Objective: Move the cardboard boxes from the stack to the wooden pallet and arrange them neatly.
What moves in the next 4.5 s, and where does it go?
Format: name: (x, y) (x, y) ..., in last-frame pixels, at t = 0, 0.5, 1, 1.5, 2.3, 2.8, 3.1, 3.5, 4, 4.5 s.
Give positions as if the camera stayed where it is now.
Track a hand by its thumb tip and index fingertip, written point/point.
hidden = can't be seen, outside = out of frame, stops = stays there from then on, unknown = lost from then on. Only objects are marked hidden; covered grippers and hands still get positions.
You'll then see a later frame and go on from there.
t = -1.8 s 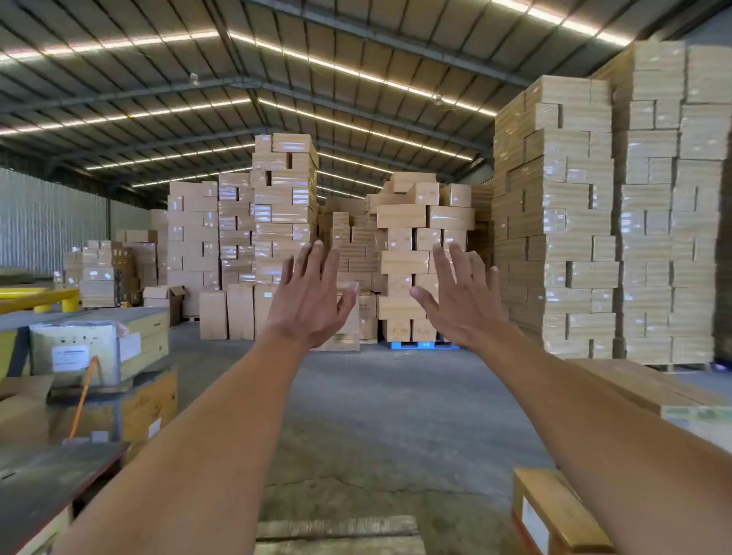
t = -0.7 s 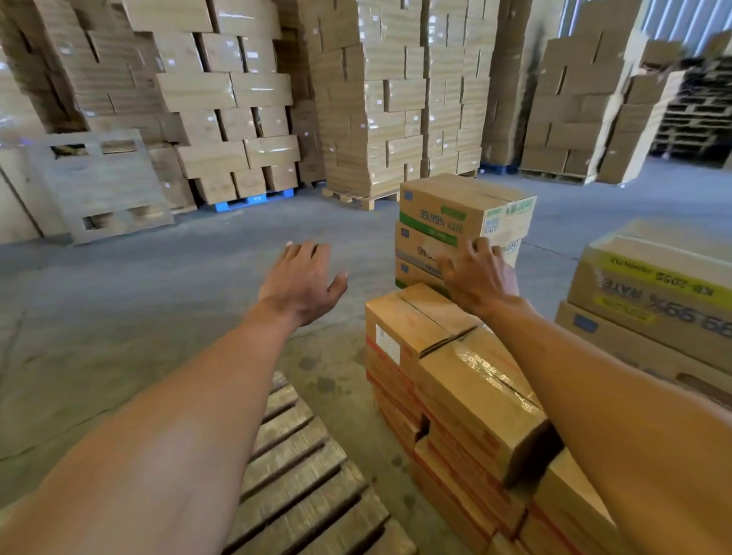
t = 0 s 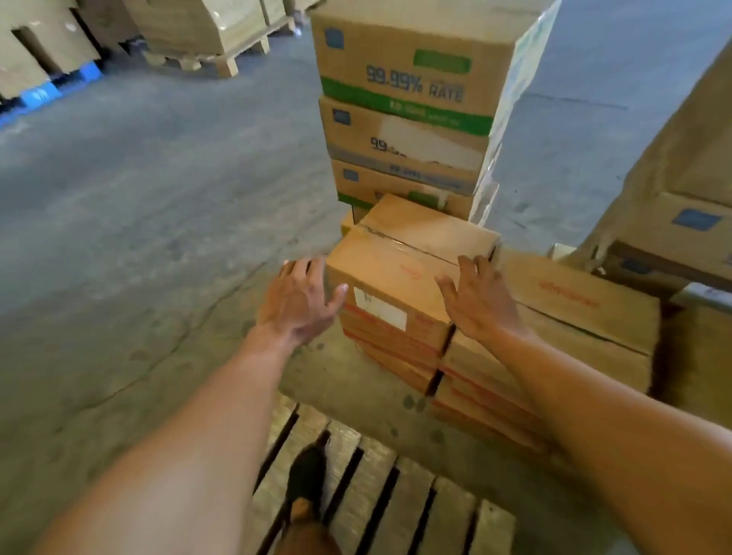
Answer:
taped Glodway cardboard box with white label: (409, 266) (409, 266) (405, 261) (399, 258) (330, 269) (126, 426) outside outside outside outside
left hand: (345, 284)/(321, 267) (334, 264)/(323, 247) (341, 252)/(338, 255) (343, 243)/(341, 238) (267, 303)/(258, 288) (44, 527)/(16, 525) outside outside outside outside
right hand: (441, 273)/(459, 261) (433, 301)/(453, 307) (433, 306)/(458, 310) (431, 278)/(456, 298) (378, 294)/(402, 281) (174, 435)/(188, 406) outside outside outside outside

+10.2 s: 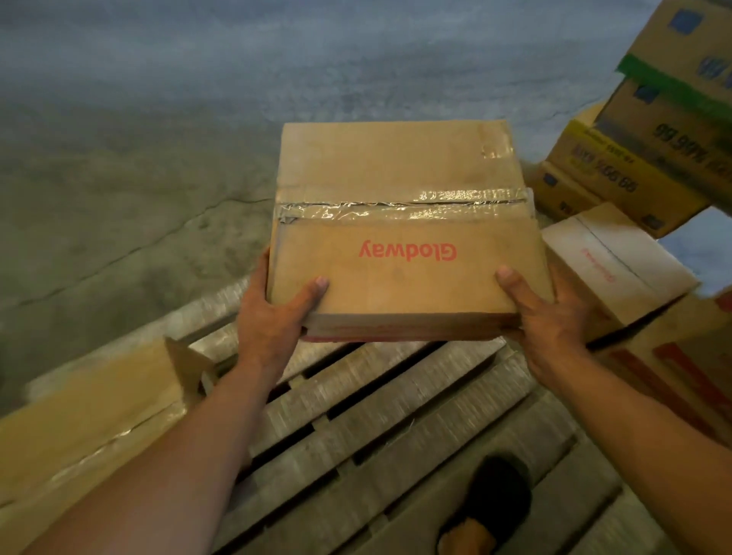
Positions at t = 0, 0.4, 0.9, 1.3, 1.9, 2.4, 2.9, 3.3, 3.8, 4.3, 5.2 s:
taped Glodway cardboard box: (406, 227) (305, 359) outside outside outside outside outside outside stops
left hand: (327, 276)/(275, 243) (189, 474)/(134, 423) outside outside outside outside outside outside unknown
right hand: (502, 263)/(521, 248) (414, 422)/(437, 393) outside outside outside outside outside outside unknown

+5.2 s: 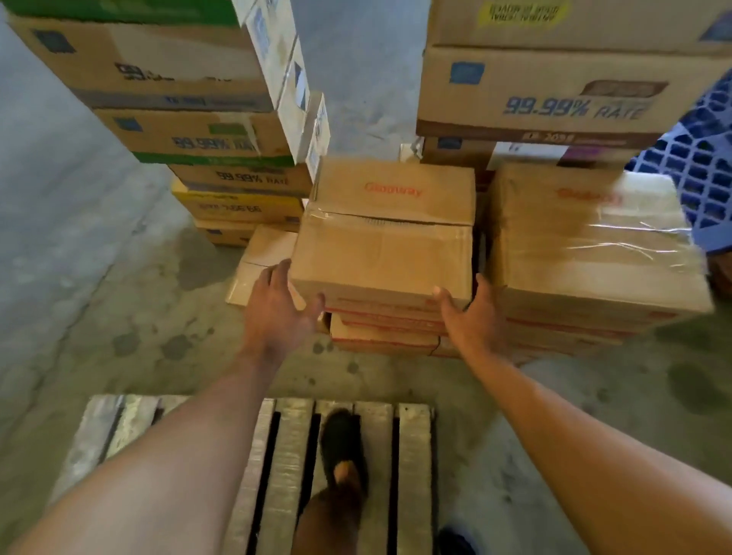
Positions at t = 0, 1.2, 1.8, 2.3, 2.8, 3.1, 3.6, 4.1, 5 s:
taped Glodway cardboard box: (387, 235) (360, 248) outside outside outside outside outside outside outside
left hand: (320, 293)/(283, 261) (295, 311)/(257, 290) outside unknown
right hand: (436, 285)/(474, 273) (451, 271)/(462, 265) outside/(505, 498) outside outside outside outside outside outside

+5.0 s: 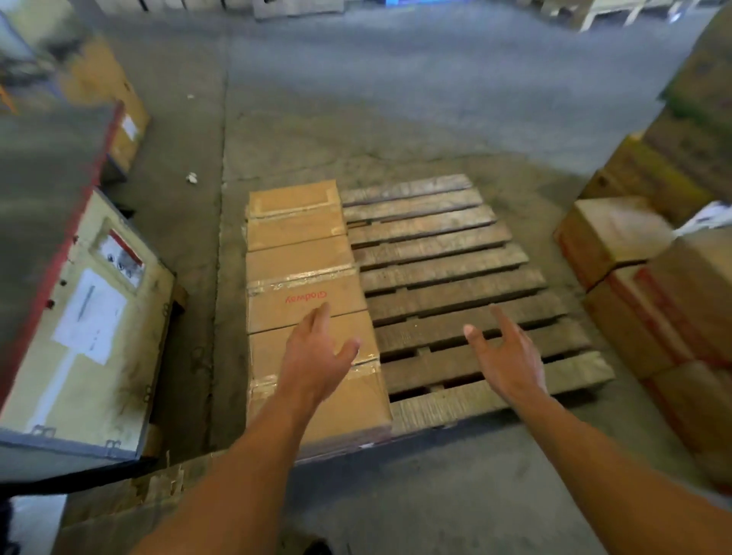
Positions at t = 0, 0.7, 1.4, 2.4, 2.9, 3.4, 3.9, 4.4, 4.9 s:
Glodway cardboard box with wrinkled shiny tape: (698, 292) (698, 292) (698, 292) outside outside (636, 228) (498, 331) (461, 353) (453, 355)
left hand: (355, 335)/(322, 302) outside outside outside outside (605, 263)/(547, 242) (486, 371)/(444, 362) (434, 392)/(399, 390) (427, 400)/(383, 393)
right hand: (467, 325)/(493, 302) outside outside outside outside outside (561, 339)/(565, 327) (510, 364)/(520, 351) (501, 371)/(513, 358)

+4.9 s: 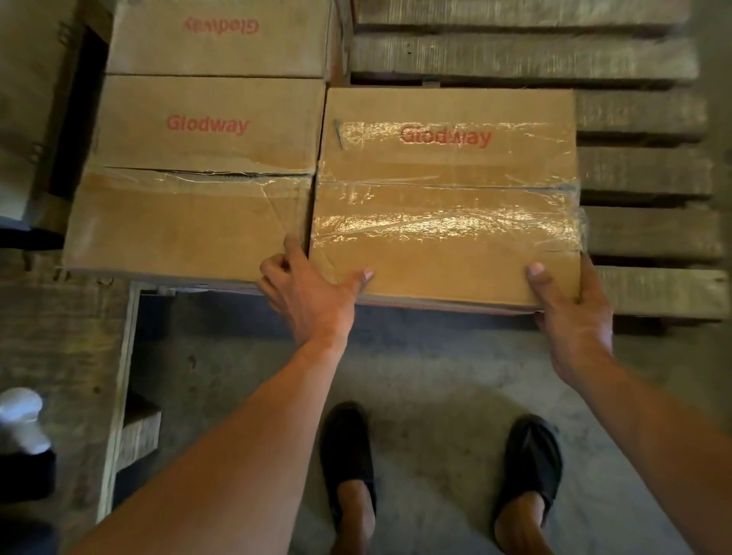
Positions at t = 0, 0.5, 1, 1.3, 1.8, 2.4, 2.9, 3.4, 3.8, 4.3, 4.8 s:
Glodway cardboard box with wrinkled shiny tape: (446, 197) (446, 190) (430, 203) stops
left hand: (370, 267)/(298, 234) (372, 260)/(296, 237) (416, 245)/(357, 204) outside outside outside outside outside outside outside outside/(710, 258)
right hand: (534, 257)/(573, 240) (536, 250)/(573, 235) (604, 259)/(657, 250) outside outside outside outside outside outside outside outside

